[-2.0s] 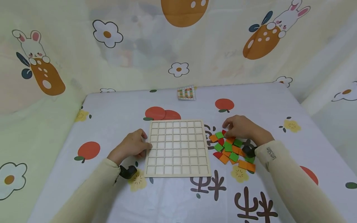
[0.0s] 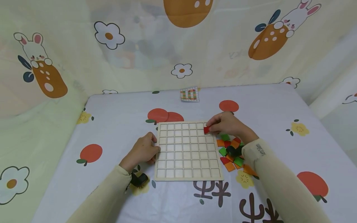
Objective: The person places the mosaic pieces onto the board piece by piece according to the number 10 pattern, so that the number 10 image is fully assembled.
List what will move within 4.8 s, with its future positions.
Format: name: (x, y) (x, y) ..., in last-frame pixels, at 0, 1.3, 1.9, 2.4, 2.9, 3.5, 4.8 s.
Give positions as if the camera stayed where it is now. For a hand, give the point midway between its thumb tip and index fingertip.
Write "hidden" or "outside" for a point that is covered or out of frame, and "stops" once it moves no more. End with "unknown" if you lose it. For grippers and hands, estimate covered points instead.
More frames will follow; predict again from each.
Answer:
right hand: (213, 127) (205, 127) (207, 127) (231, 133) (238, 143) (238, 142) (238, 136)

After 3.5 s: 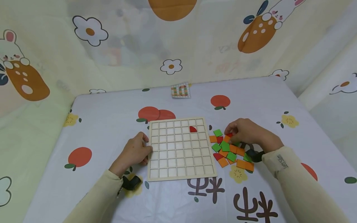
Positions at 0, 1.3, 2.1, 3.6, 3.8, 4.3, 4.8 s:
orange square tile: (227, 139) (225, 134) (200, 127) (186, 128) stops
right hand: (230, 138) (230, 131) (207, 124) (193, 125) stops

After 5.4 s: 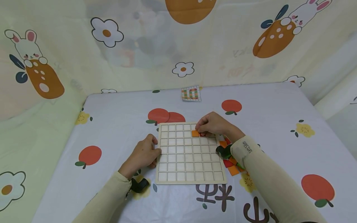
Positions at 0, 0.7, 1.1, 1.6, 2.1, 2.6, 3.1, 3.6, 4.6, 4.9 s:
red quarter-circle tile: hidden hidden (244, 139) (242, 140) (228, 133) (210, 131) (200, 131) (194, 131) (192, 133) (192, 134)
right hand: (202, 129) (239, 134) (248, 140) (246, 139) (234, 131) (217, 128) (206, 128) (201, 128) (198, 129) (198, 129)

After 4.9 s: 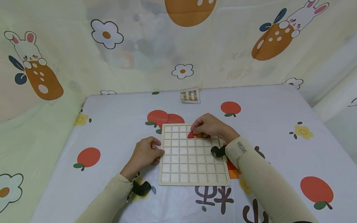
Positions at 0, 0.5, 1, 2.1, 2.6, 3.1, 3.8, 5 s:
green square tile: hidden hidden hidden (225, 136) (225, 136) (220, 137) (210, 141) (208, 142)
right hand: (197, 131) (198, 131) (206, 127) (230, 135) (231, 134) (225, 134) (216, 137) (215, 138)

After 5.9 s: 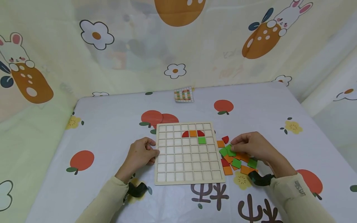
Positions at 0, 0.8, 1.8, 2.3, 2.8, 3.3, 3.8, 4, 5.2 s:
green square tile: (230, 151) (230, 150) (213, 146) (199, 140) (192, 138) (188, 139) (186, 140) stops
right hand: (234, 145) (234, 153) (219, 142) (205, 136) (199, 134) (195, 135) (194, 136) (194, 136) (198, 130)

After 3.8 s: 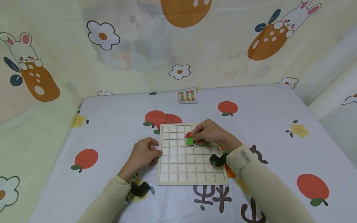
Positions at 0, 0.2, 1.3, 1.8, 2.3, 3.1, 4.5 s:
orange square tile: (224, 145) (224, 145) (224, 145) (224, 145) (224, 145) (225, 145) (209, 148)
right hand: (197, 137) (197, 137) (202, 132) (227, 134) (228, 144) (230, 144) (216, 144)

